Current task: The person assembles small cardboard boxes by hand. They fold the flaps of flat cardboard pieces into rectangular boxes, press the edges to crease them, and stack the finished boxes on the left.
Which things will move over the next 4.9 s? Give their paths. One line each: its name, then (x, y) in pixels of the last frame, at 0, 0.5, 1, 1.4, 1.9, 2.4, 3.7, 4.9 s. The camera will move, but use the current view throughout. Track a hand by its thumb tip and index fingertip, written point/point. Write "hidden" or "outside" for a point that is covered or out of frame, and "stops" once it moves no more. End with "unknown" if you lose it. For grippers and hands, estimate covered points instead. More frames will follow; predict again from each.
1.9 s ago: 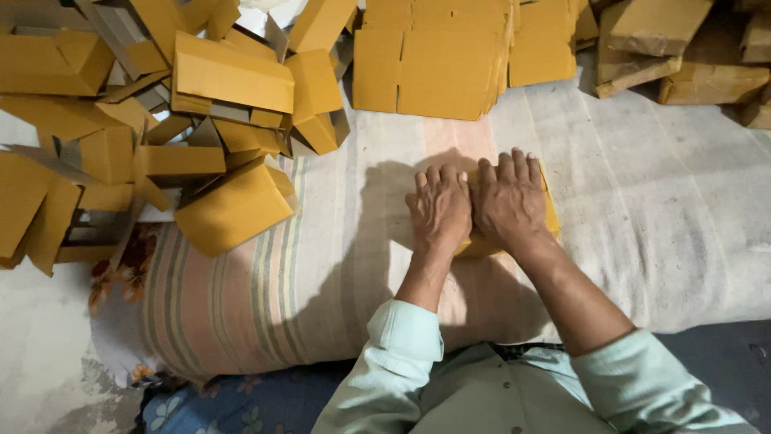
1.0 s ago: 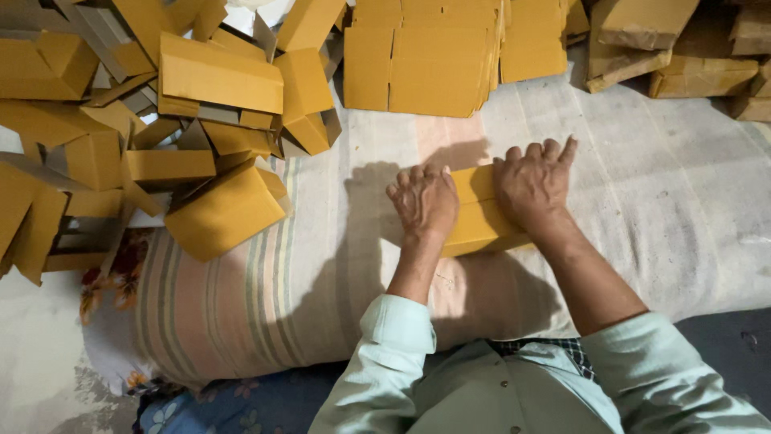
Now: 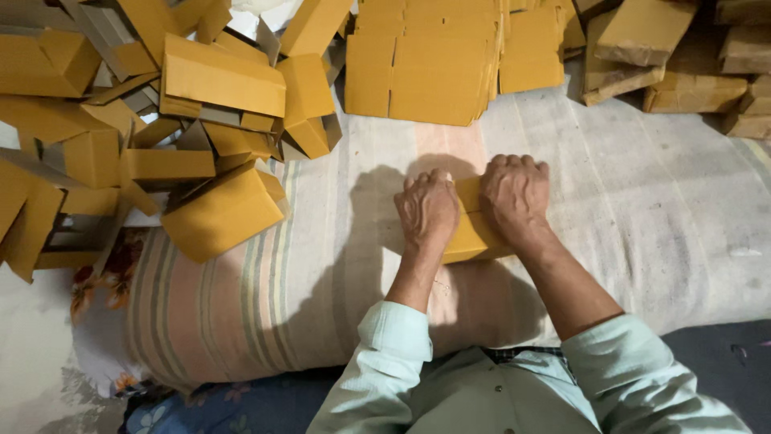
left hand: (449, 182)/(442, 178) (453, 176)/(440, 181) (449, 184)/(433, 175) (436, 190)/(421, 170) (445, 189)/(436, 182) (445, 185)/(438, 180) (465, 265)/(465, 195) (473, 257)/(449, 197)
right hand: (490, 171)/(497, 174) (482, 171)/(499, 174) (488, 177)/(510, 164) (510, 175)/(523, 150) (490, 177)/(504, 172) (487, 174)/(492, 172) (469, 261)/(478, 184) (489, 252)/(501, 188)

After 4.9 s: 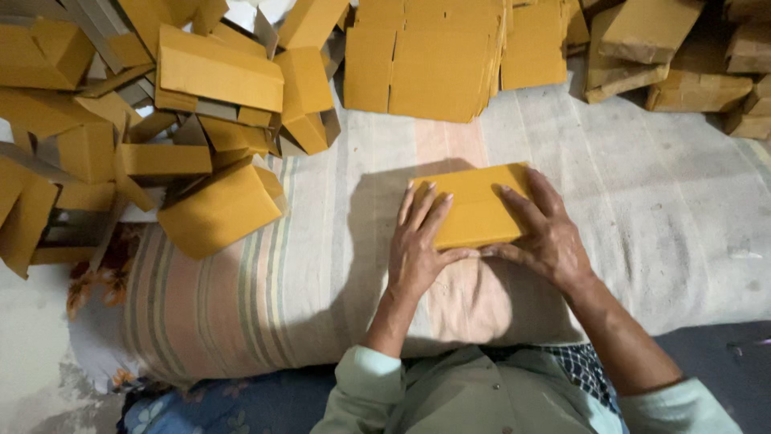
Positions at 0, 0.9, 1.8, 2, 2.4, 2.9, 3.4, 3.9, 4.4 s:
left hand: (472, 256)/(449, 195) (481, 191)/(467, 164) (478, 164)/(476, 167) (465, 168)/(453, 166) (451, 166)/(438, 165) (438, 161)/(432, 175) (434, 162)/(433, 172) (433, 163)/(430, 168) (458, 241)/(444, 203)
right hand: (489, 251)/(502, 186) (494, 186)/(495, 153) (491, 165)/(495, 167) (482, 166)/(492, 173) (488, 175)/(490, 169) (485, 174)/(488, 170) (450, 172)/(446, 173) (484, 199)/(502, 155) (466, 236)/(482, 185)

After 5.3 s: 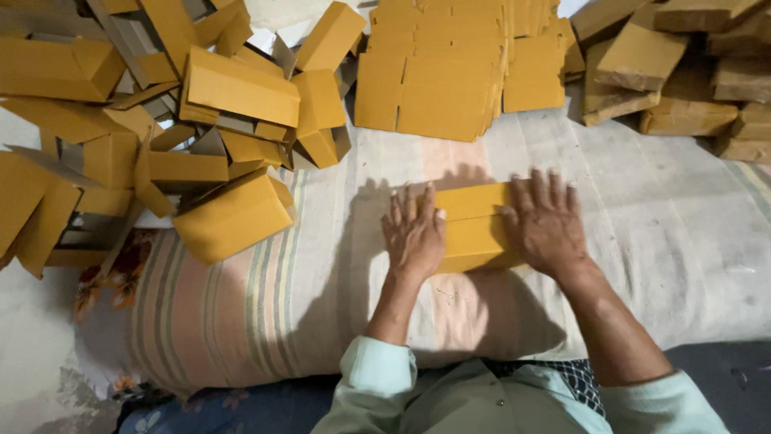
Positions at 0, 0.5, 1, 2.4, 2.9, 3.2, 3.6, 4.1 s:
left hand: (440, 211)/(425, 185) (449, 209)/(433, 180) (454, 202)/(436, 171) (456, 180)/(446, 190) (450, 195)/(432, 177) (466, 203)/(447, 175) (448, 205)/(427, 179) (449, 206)/(428, 181)
right hand: (504, 207)/(518, 172) (487, 205)/(498, 173) (483, 202)/(498, 170) (480, 182)/(486, 190) (478, 190)/(493, 167) (481, 202)/(498, 170) (497, 197)/(516, 164) (490, 202)/(509, 170)

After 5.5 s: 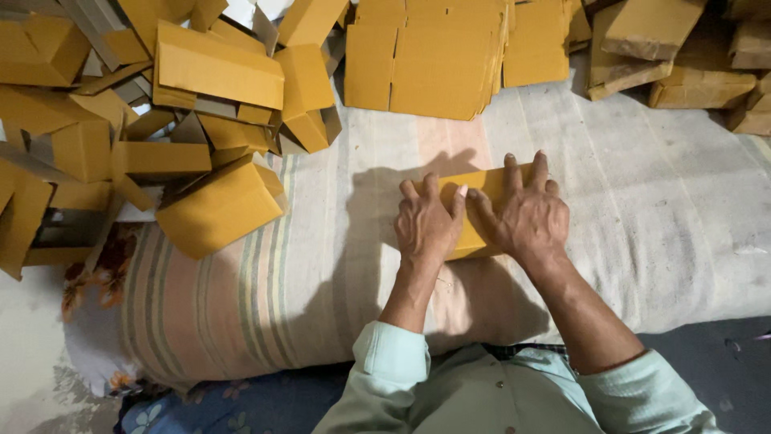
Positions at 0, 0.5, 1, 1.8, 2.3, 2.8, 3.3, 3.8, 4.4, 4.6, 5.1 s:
small yellow-brown cardboard box: (477, 215) (481, 212) (480, 212) (483, 212) (483, 212) (492, 211) (488, 211) (485, 209) (482, 209) stops
left hand: (454, 193)/(432, 179) (451, 189)/(434, 180) (451, 187)/(432, 178) (459, 190)/(433, 182) (449, 185)/(433, 180) (460, 184)/(450, 175) (449, 168)/(444, 177) (445, 165)/(440, 176) (474, 214)/(459, 182) (467, 233)/(456, 198) (464, 249)/(430, 208)
right hand: (490, 191)/(514, 158) (494, 185)/(512, 162) (492, 184)/(514, 163) (490, 190)/(517, 167) (499, 182)/(518, 168) (481, 181)/(503, 163) (501, 166)/(510, 174) (473, 171)/(485, 174) (498, 206)/(507, 167) (473, 210)/(480, 178) (535, 212)/(527, 185)

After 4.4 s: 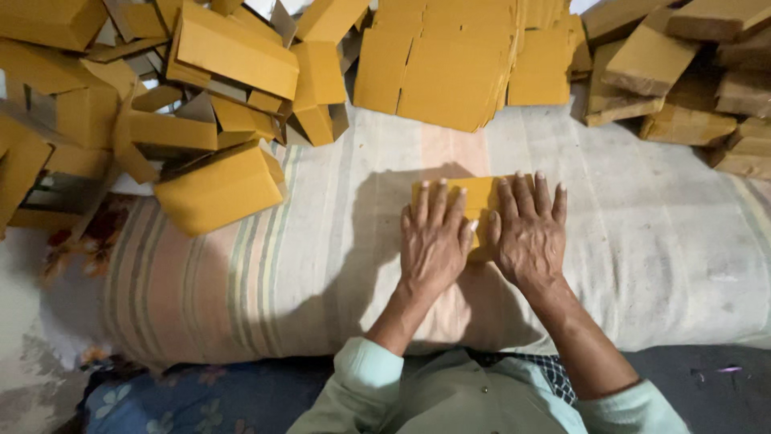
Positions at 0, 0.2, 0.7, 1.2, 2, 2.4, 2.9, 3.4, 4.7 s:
small yellow-brown cardboard box: (477, 217) (477, 216) (474, 218) (474, 216) (472, 160) (473, 197) (467, 202) (465, 201) (470, 212)
left hand: (469, 221)/(458, 190) (460, 239)/(454, 204) (457, 254)/(427, 211) (421, 204)/(422, 195) (438, 202)/(411, 161) (443, 241)/(428, 196) (428, 210)/(431, 197) (433, 203)/(412, 153) (462, 184)/(451, 170)
right hand: (493, 216)/(504, 180) (468, 218)/(478, 187) (527, 224)/(522, 199) (539, 226)/(535, 196) (518, 206)/(534, 160) (536, 237)/(536, 196) (513, 208)/(519, 202) (508, 210)/(535, 153) (479, 184)/(494, 172)

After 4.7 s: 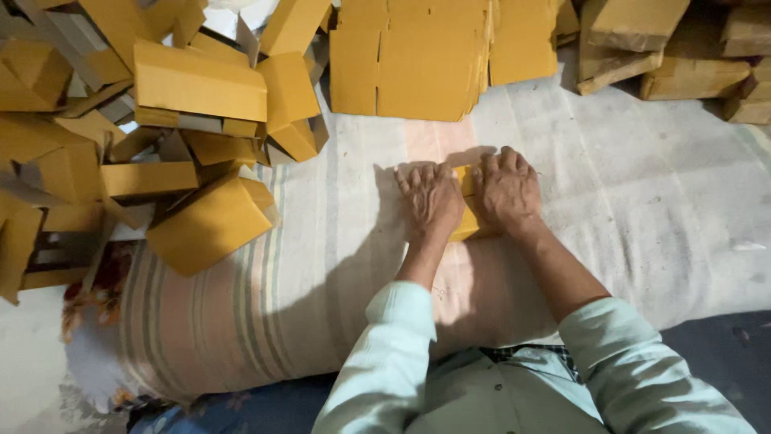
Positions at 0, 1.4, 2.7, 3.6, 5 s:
left hand: (456, 176)/(443, 162) (427, 169)/(420, 177) (424, 174)/(418, 177) (456, 240)/(444, 179) (462, 200)/(437, 172)
right hand: (474, 172)/(489, 157) (483, 168)/(494, 164) (457, 166)/(472, 169) (458, 233)/(458, 177) (476, 195)/(488, 159)

